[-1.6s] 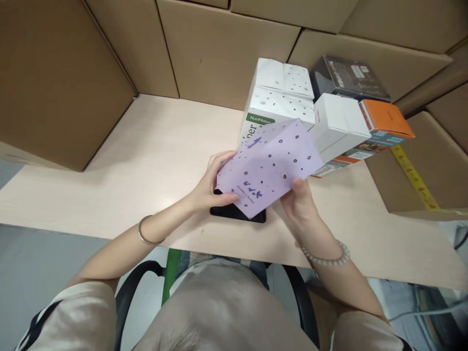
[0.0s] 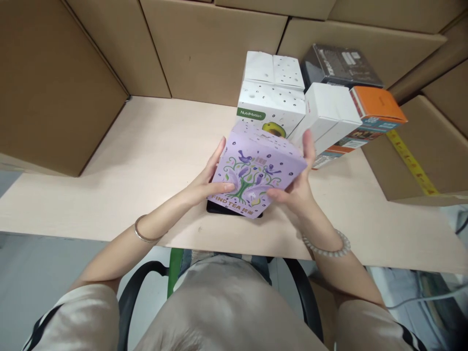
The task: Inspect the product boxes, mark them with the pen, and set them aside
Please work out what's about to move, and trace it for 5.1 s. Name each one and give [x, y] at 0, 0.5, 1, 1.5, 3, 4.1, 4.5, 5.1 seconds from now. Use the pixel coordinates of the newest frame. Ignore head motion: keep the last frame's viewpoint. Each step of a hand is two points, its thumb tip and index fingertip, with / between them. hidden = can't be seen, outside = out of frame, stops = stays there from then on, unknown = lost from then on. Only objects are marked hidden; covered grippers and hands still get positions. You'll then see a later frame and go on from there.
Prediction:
purple tea box: [254, 171] [256, 169] [248, 164] [227, 153] hidden [238, 153] [222, 142] [219, 141]
black pen: hidden hidden hidden [262, 174] [296, 192] [274, 199] [267, 197] [259, 173]
left hand: [232, 187]/[233, 153] [233, 195]/[233, 150] [222, 168]/[235, 157] [217, 159]/[226, 145] unknown
right hand: [262, 194]/[297, 129] [258, 192]/[282, 152] [254, 199]/[294, 149] [269, 191]/[274, 140] [254, 159]/[260, 163] [251, 166]/[257, 172] [267, 171]/[257, 171] [274, 175]/[267, 173]

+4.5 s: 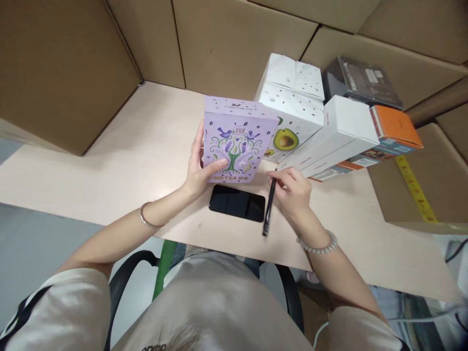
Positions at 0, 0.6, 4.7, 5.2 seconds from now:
purple tea box: [235, 140] [232, 139] hidden [203, 114]
black pen: [270, 202] [264, 177] [258, 175] [258, 175]
right hand: [274, 176]/[264, 174] [278, 181]/[271, 177] [239, 221]/[231, 197] [238, 220]/[229, 197]

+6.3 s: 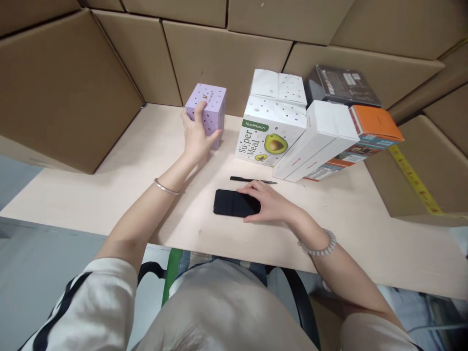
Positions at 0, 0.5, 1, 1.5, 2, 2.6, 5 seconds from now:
purple tea box: [206, 113] [209, 103] stops
white avocado Super Meal box: [269, 131] [269, 131] [269, 131] [269, 131] [270, 131] [270, 130] [262, 195]
left hand: [223, 135]/[204, 103] [224, 125]/[207, 93] [228, 119]/[208, 89] [236, 124]/[228, 103] [256, 149]/[246, 117] [253, 147]/[241, 117] [226, 202]/[230, 165]
right hand: [244, 219]/[234, 192] [246, 219]/[235, 192] [246, 219]/[235, 192] [238, 205]/[238, 191] [262, 176]/[260, 171] [259, 177]/[261, 160] unknown

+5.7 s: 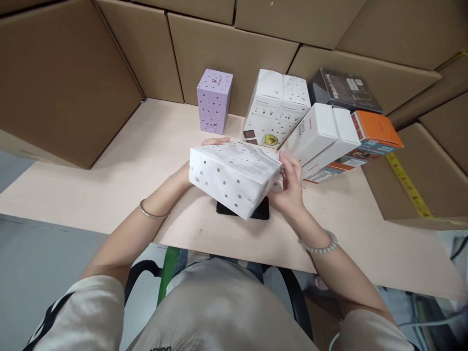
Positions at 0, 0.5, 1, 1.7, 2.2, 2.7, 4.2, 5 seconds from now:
black pen: hidden hidden hidden [252, 183] [257, 197] [351, 219] [251, 181] [252, 180]
white avocado Super Meal box: [235, 176] [246, 140] [245, 153] [233, 149] hidden hidden [238, 145] [234, 142]
right hand: [258, 186]/[274, 157] [274, 174]/[279, 154] [288, 164]/[261, 168] [266, 183]/[261, 174] [275, 188]/[272, 187] [283, 176]/[292, 185] [273, 182]/[270, 184] [250, 220]/[243, 194]

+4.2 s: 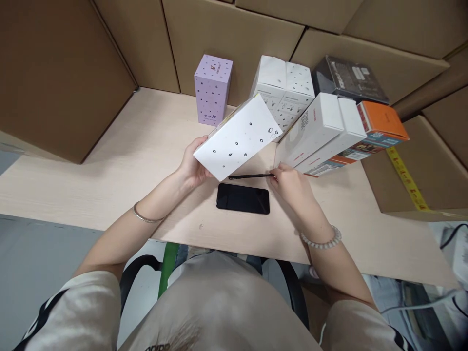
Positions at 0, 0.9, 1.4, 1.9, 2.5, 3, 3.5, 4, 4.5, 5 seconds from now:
black smartphone: [243, 199] [239, 198] [296, 159] [307, 162] [306, 163] [276, 173] [227, 196] [227, 198] [227, 196] [226, 194]
white avocado Super Meal box: [238, 137] [234, 135] [230, 131] [233, 136] [233, 137] [231, 137] [199, 114] [170, 92] [176, 89] [183, 78]
left hand: [208, 137]/[217, 141] [205, 135]/[212, 138] [200, 132]/[212, 131] [203, 131]/[216, 132] [203, 132]/[217, 132] [203, 126]/[207, 121] unknown
right hand: [273, 176]/[269, 179] [250, 215]/[242, 189] [265, 191]/[310, 152] [264, 196]/[317, 154] [262, 198]/[321, 158] [256, 203]/[291, 163] [236, 211]/[231, 187] [236, 210]/[231, 190] [234, 210]/[228, 187] [231, 210]/[226, 185]

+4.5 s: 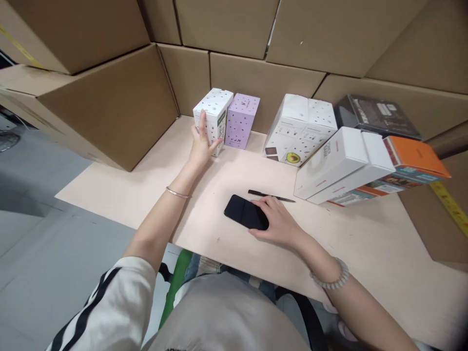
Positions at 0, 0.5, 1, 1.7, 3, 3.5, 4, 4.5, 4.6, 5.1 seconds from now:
black smartphone: [246, 213] [245, 211] [244, 210] [252, 216] [262, 222] stops
white avocado Super Meal box: [214, 119] [220, 112] stops
white chocolate Super Meal box: [287, 127] [287, 127] [289, 119] [274, 137] [278, 161] [295, 184] [273, 153] [260, 176] [260, 177] [269, 182]
left hand: [226, 138]/[203, 109] [237, 121]/[218, 103] [306, 141]/[303, 111] [275, 137]/[265, 113] [244, 183]/[238, 131] [240, 208]/[246, 162] [237, 164]/[229, 129] [212, 132]/[245, 153] [223, 142]/[245, 158] [232, 159]/[249, 158]
right hand: [252, 228]/[248, 204] [249, 228]/[246, 203] [247, 228]/[248, 202] [259, 234]/[259, 212] [283, 199]/[278, 174] unknown

